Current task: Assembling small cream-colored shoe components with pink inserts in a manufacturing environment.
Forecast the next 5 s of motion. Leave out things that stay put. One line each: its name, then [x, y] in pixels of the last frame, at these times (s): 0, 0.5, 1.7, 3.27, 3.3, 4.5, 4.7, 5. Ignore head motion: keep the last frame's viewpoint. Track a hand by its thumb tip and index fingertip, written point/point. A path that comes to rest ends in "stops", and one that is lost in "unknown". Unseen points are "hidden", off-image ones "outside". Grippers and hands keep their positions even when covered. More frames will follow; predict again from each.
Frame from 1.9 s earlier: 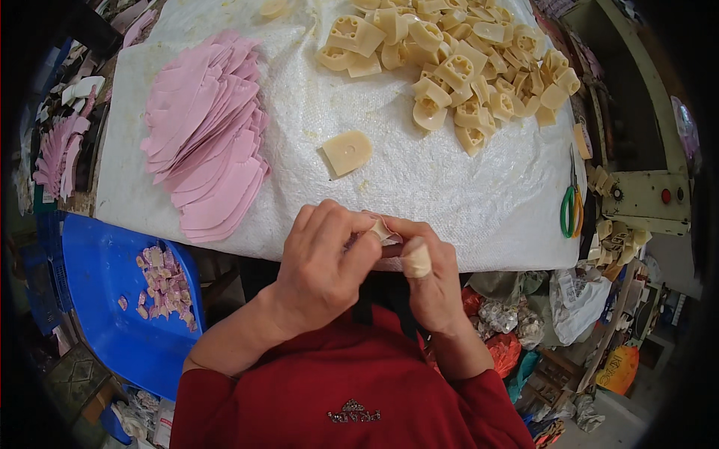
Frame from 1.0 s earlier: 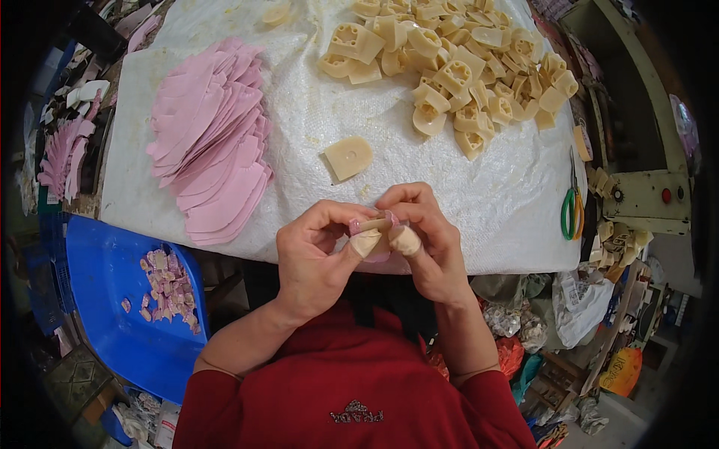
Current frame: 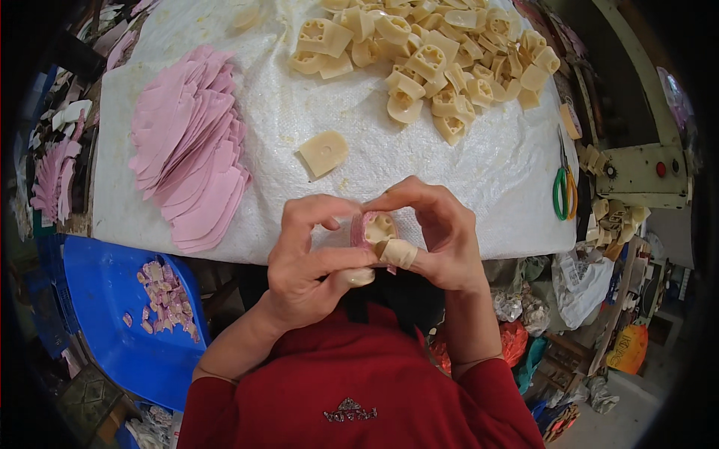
cream plastic heel block: [379, 230] [360, 251] [351, 226] [352, 230] [349, 231] hidden hidden hidden
pink glitter strip: [358, 231] [353, 231] [349, 218] [359, 245] [358, 246] hidden hidden hidden
pink glitter strip: hidden hidden hidden hidden hidden [256, 160] [264, 222] [269, 206]
left hand: [364, 262]/[366, 243] [348, 244]/[354, 190] [383, 300]/[334, 178] [357, 228]/[335, 211] [356, 228]/[334, 210] [227, 267]/[218, 248] [283, 253]/[290, 213] [251, 204]/[288, 182]
right hand: [380, 251]/[381, 189] [369, 250]/[353, 217] [345, 241]/[359, 208] [362, 218]/[352, 193] [361, 217]/[354, 190] [316, 177]/[294, 167] [340, 211]/[307, 209] [356, 164]/[325, 135]

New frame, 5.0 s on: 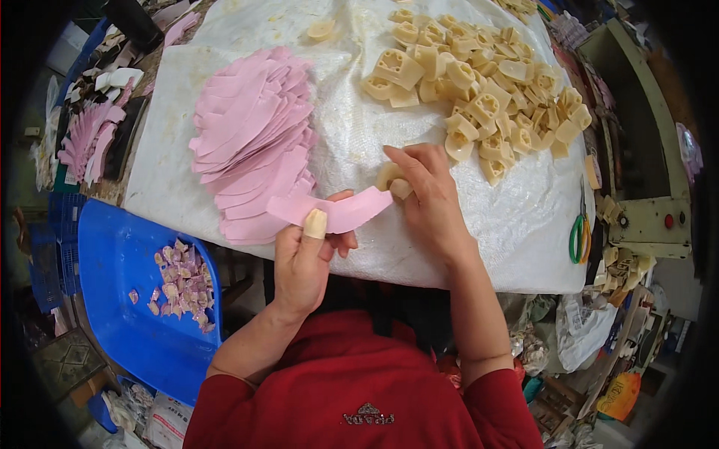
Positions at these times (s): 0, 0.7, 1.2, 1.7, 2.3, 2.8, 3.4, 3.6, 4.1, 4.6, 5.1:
cream plastic heel block: [390, 176] [416, 252] [407, 250] [400, 235] [411, 240] [405, 258] [399, 258] [407, 256] [406, 246] [409, 260] [411, 245]
pink glitter strip: [331, 213] [374, 220] [371, 230] [385, 229] [399, 241] [392, 262] [419, 236] [418, 242] [417, 252] [403, 257] [413, 263]
left hand: [317, 208]/[349, 194] [376, 229]/[404, 219] [374, 241]/[402, 229] [369, 234]/[378, 224] [392, 247]/[396, 228] [412, 258]/[401, 256] [384, 262]/[388, 262] [388, 267]/[394, 266] [390, 255]/[394, 254] [403, 264]/[397, 265] [408, 254]/[402, 245]
right hand: [408, 188]/[386, 158] [420, 250]/[436, 239] [414, 250]/[423, 239] [413, 254]/[411, 237] [409, 255]/[411, 241] [406, 268]/[404, 253] [446, 252]/[428, 234] [449, 255]/[427, 241] [436, 254]/[411, 243] [406, 254]/[405, 225] [417, 248]/[423, 236]

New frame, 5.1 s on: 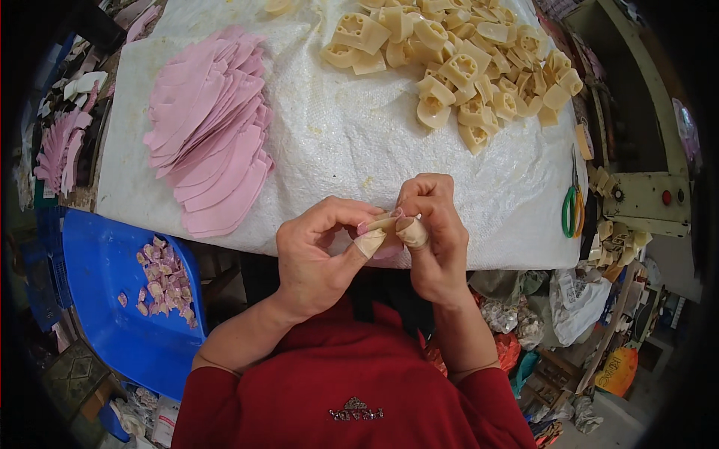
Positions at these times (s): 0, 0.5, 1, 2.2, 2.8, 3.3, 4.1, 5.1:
cream plastic heel block: [381, 226] [397, 248] [404, 227] [365, 231] [372, 226] [374, 244] [380, 236] hidden
pink glitter strip: [384, 246] [397, 265] [382, 234] [350, 216] [373, 218] [367, 259] [391, 218] hidden
left hand: [378, 235]/[371, 226] [396, 248]/[383, 236] [380, 277]/[390, 226] [353, 225]/[352, 181] [396, 314]/[373, 188] [355, 250]/[382, 210] [389, 232]/[371, 213] [134, 262]/[117, 248]
right hand: [388, 229]/[395, 215] [394, 244]/[412, 232] [398, 253]/[414, 202] [376, 247]/[354, 206] [361, 243]/[375, 212] [393, 225]/[389, 224] [401, 214]/[376, 203] [281, 190]/[251, 180]

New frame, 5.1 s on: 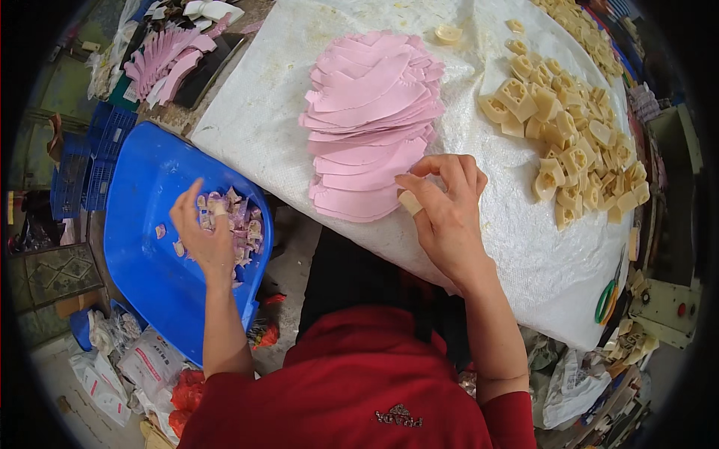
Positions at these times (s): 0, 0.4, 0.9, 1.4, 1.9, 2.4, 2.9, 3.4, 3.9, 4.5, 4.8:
cream plastic heel block: [546, 185] [546, 185] [546, 185] [532, 177] [522, 205] [528, 262] [498, 269] [487, 258] [489, 250] [490, 264] [484, 277]
pink glitter strip: [365, 181] [362, 178] [462, 218] [467, 222] [466, 229] [468, 228] [471, 233] [479, 243] [488, 246] [491, 260] [497, 253]
left hand: [213, 206]/[200, 184] [356, 232]/[366, 216] [450, 206]/[471, 204] [456, 205]/[472, 208] [450, 213]/[469, 214] [456, 220]/[471, 217] [474, 243]/[495, 241] [470, 249]/[484, 234] [469, 252]/[480, 239] [487, 269]/[494, 254] [494, 278]/[473, 272]
right hand: [418, 204]/[400, 185] [403, 193]/[392, 184] [464, 254]/[472, 234] [531, 202]/[534, 197] [523, 226]/[529, 199] [512, 275]/[544, 251] [496, 272]/[519, 265] [489, 263]/[506, 255] [490, 273]/[496, 257] [486, 280]/[495, 265] [477, 289]/[478, 275]

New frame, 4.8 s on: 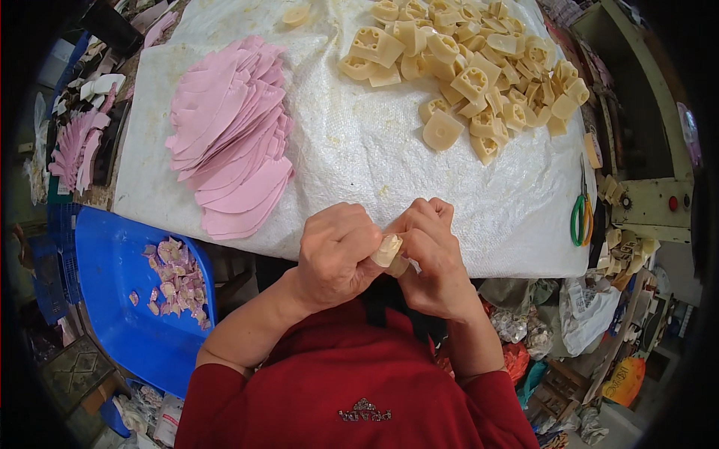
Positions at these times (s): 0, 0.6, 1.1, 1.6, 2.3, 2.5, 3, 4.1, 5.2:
cream plastic heel block: [393, 249] [363, 222] [400, 239] [406, 264] [398, 232] [401, 237] [406, 239] [378, 258] [379, 234]
pink glitter strip: [385, 222] [389, 203] [407, 235] [398, 253] [398, 252] [399, 256] [385, 237] [372, 245] [375, 252]
left hand: [399, 248]/[373, 248] [351, 233]/[354, 231] [383, 256]/[388, 251] [389, 266]/[381, 270] [394, 240]/[387, 230] [392, 238]/[386, 231] [386, 251]/[391, 248] [364, 262]/[370, 202] [375, 249]/[371, 208]
right hand: [398, 261]/[383, 250] [410, 245]/[409, 229] [425, 240]/[402, 228] [420, 259]/[401, 226] [404, 234]/[407, 224] [407, 237]/[407, 227] [421, 246]/[411, 201] [368, 252]/[348, 237] [411, 221]/[385, 214]

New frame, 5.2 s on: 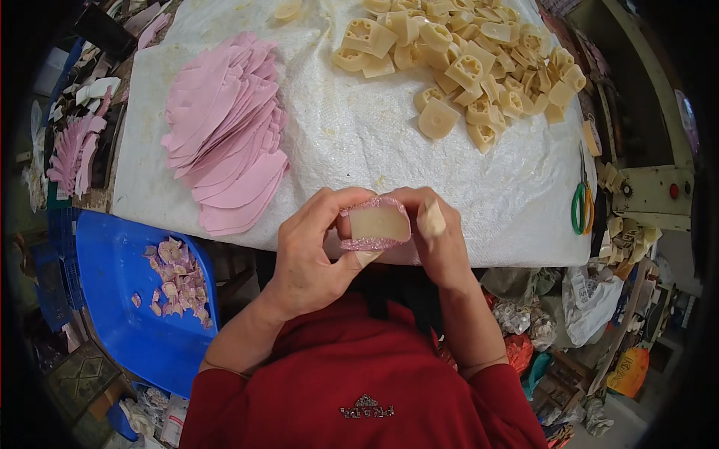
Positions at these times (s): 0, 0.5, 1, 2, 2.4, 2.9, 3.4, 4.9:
cream plastic heel block: [377, 223] [386, 239] [387, 232] hidden hidden hidden hidden hidden
pink glitter strip: [374, 242] [385, 259] [398, 210] hidden hidden hidden hidden hidden
cream plastic heel block: [437, 119] [437, 119] [437, 119] [437, 119] [437, 119] [437, 119] [437, 119] [446, 152]
pink glitter strip: hidden hidden [253, 190] [253, 190] [253, 190] [264, 190] [324, 224] [368, 198]
pink glitter strip: hidden hidden hidden hidden hidden [240, 211] [316, 168] [316, 168]
left hand: [374, 240]/[369, 198] [380, 248]/[375, 216] [398, 237]/[373, 221] [182, 256]/[169, 244] [246, 244]/[231, 216] [248, 248]/[231, 216] [348, 246]/[333, 197] [345, 201]/[368, 154]
right hand: [411, 209]/[384, 204] [396, 209]/[389, 203] [413, 203]/[389, 201] [286, 185]/[265, 182] [313, 178]/[293, 175] [312, 185]/[292, 184] [371, 238]/[354, 229] [451, 158]/[455, 136]

